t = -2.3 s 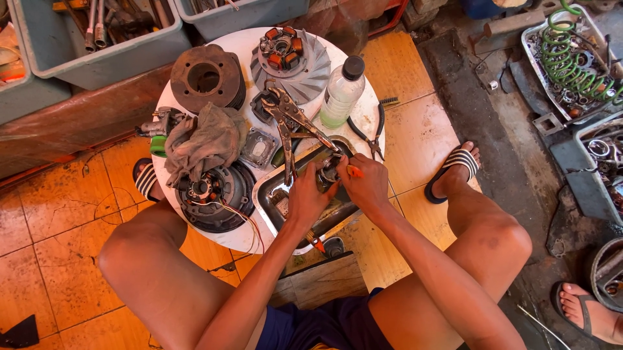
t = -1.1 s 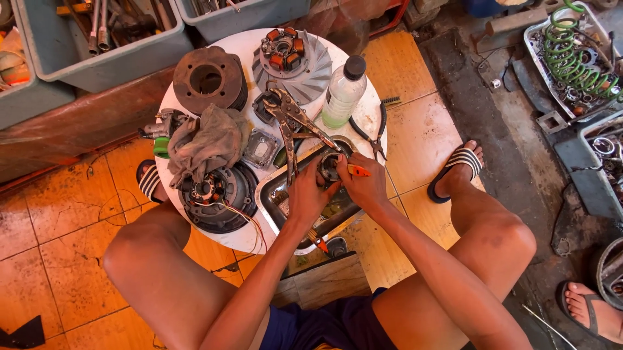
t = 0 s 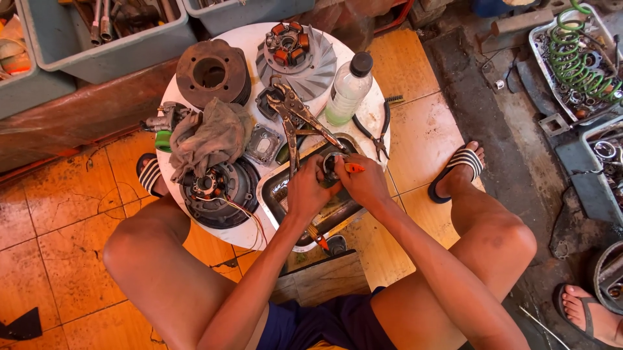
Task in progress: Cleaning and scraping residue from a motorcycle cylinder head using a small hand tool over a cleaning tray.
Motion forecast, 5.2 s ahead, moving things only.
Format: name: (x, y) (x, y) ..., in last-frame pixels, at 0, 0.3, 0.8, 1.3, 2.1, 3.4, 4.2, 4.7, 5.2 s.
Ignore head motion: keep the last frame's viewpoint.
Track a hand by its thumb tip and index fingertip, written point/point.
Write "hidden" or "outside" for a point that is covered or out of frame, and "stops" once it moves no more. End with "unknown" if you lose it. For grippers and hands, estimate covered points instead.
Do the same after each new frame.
small metal engine part: (331, 165) (332, 166) (330, 165) (328, 165) (332, 164) (323, 183) (315, 182) (323, 183) (321, 183)
orange-handled scraping tool: (352, 167) (353, 166) (354, 167) (350, 169) (358, 161) (347, 180) (335, 191) (341, 211) (334, 217)
left hand: (342, 184)/(324, 160) (342, 185)/(329, 150) (337, 181)/(326, 154) (336, 182)/(324, 164) (341, 180)/(325, 172) (333, 199)/(320, 199) (315, 225)/(302, 178) (324, 204)/(325, 167) (320, 200)/(323, 164)
right hand: (339, 156)/(343, 176) (342, 156)/(351, 175) (342, 157)/(345, 174) (338, 158)/(342, 177) (345, 151)/(351, 170) (334, 175)/(341, 195) (324, 189)/(339, 190) (324, 199)/(334, 194) (321, 202)/(328, 194)

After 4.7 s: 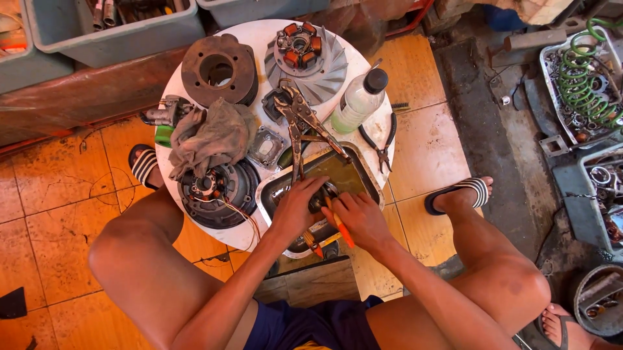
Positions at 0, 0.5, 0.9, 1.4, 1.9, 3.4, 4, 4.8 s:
orange-handled scraping tool: (340, 225) (332, 229) (331, 226) (332, 222) (350, 204) (355, 189) (337, 204) (350, 192)
right hand: (324, 212)/(334, 207) (320, 213)/(328, 205) (319, 211)/(329, 206) (318, 208)/(329, 206) (328, 191)/(331, 203) (342, 182)/(351, 205) (329, 192)/(338, 202) (335, 183)/(340, 204)

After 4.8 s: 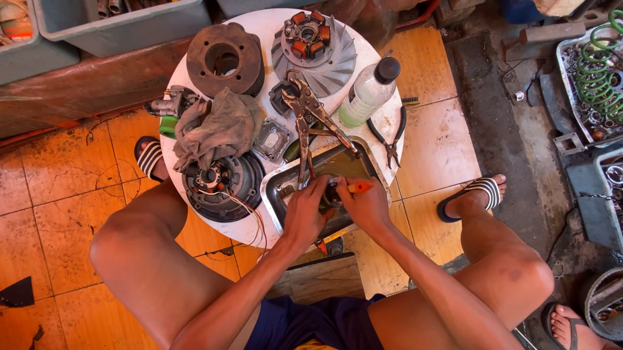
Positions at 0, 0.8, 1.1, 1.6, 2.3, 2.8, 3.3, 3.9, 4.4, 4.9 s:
orange-handled scraping tool: (357, 187) (356, 212) (343, 211) (348, 200) (356, 207) (360, 193) (354, 200) (353, 192) (362, 187) (360, 186)
left hand: (335, 209)/(330, 175) (333, 207)/(329, 173) (331, 206)/(333, 174) (334, 206)/(332, 174) (335, 206)/(330, 175) (332, 199)/(324, 177) (320, 191)/(322, 184) (321, 190)/(323, 184) (323, 190)/(326, 183) (332, 197)/(324, 181)
right hand: (342, 178)/(347, 200) (333, 191)/(338, 198) (325, 195)/(333, 200) (335, 187)/(343, 200) (336, 188)/(345, 204) (340, 179)/(345, 201) (335, 185)/(342, 202) (333, 188)/(339, 193) (340, 187)/(346, 198) (341, 185)/(350, 198)

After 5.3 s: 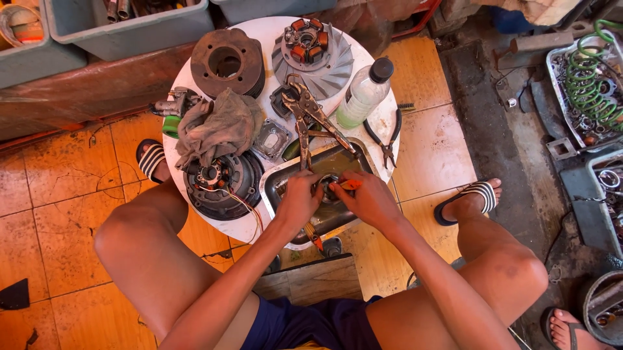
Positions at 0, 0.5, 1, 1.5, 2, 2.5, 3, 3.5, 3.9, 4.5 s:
orange-handled scraping tool: (349, 185) (348, 209) (345, 215) (350, 216) (346, 212) (328, 222) (333, 219) (348, 211) (360, 201) (339, 215)
left hand: (323, 186)/(328, 177) (324, 190)/(321, 189) (328, 179)/(326, 184) (326, 176)/(332, 176) (330, 178)/(334, 178) (327, 178)/(328, 180) (328, 182)/(322, 190) (324, 181)/(327, 184) stops
right hand: (335, 185)/(342, 186) (342, 211)/(337, 206) (333, 210)/(327, 201) (334, 205)/(329, 197) (334, 203)/(330, 199) (325, 209)/(324, 198) (325, 208)/(325, 197) (335, 198)/(330, 195) (342, 190)/(336, 187) (331, 204)/(329, 202)

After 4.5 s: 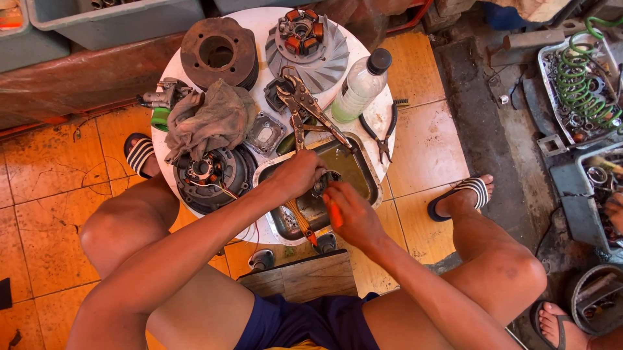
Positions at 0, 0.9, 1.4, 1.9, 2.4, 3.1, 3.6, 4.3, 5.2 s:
small metal engine part: (326, 182) (332, 181) (326, 187) (328, 187) (329, 185) (326, 187) (331, 187) (328, 164) (328, 169)
orange-handled scraping tool: (334, 210) (321, 222) (348, 185) (363, 177) (366, 180) (344, 184) (364, 175) (348, 194) (361, 182)
left hand: (324, 174)/(325, 176) (320, 179)/(311, 185) (322, 178)/(315, 185) (322, 177)/(321, 183) (324, 179)/(319, 187) (324, 178)/(316, 184) (328, 179)/(318, 186) (324, 167)/(316, 175) (326, 177)/(317, 183)
right hand: (325, 199)/(323, 196) (324, 210)/(320, 196) (335, 182)/(333, 184) (350, 172)/(344, 179) (351, 173)/(345, 180) (329, 182)/(335, 188) (350, 170)/(346, 177) (333, 186)/(328, 180) (345, 174)/(341, 176)

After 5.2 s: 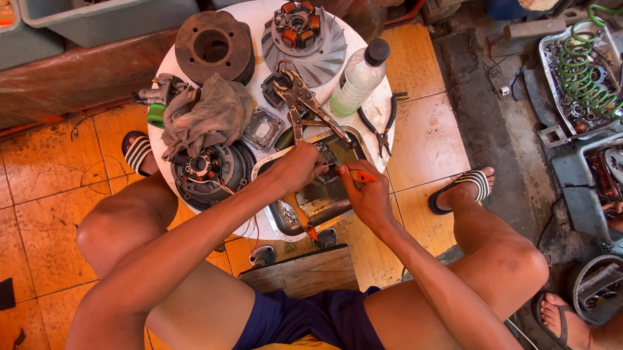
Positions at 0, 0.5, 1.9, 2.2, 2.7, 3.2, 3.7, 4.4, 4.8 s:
orange-handled scraping tool: (360, 176) (356, 173) (343, 188) (368, 169) (338, 203) (362, 169) (356, 172) (331, 208) (359, 173)
left hand: (324, 171)/(316, 177) (323, 162)/(316, 170) (329, 161)/(319, 173) (328, 163)/(316, 173) (324, 157)/(320, 165) (331, 168)/(319, 177) (331, 170)/(316, 181) (330, 161)/(326, 165) (333, 163)/(325, 169)
right hand: (344, 168)/(340, 170) (338, 170)/(336, 174) (328, 181)/(321, 173) (352, 163)/(344, 165) (329, 194)/(325, 188) (346, 166)/(344, 165) (339, 171)/(335, 171) (331, 201)/(322, 190) (341, 172)/(335, 169)

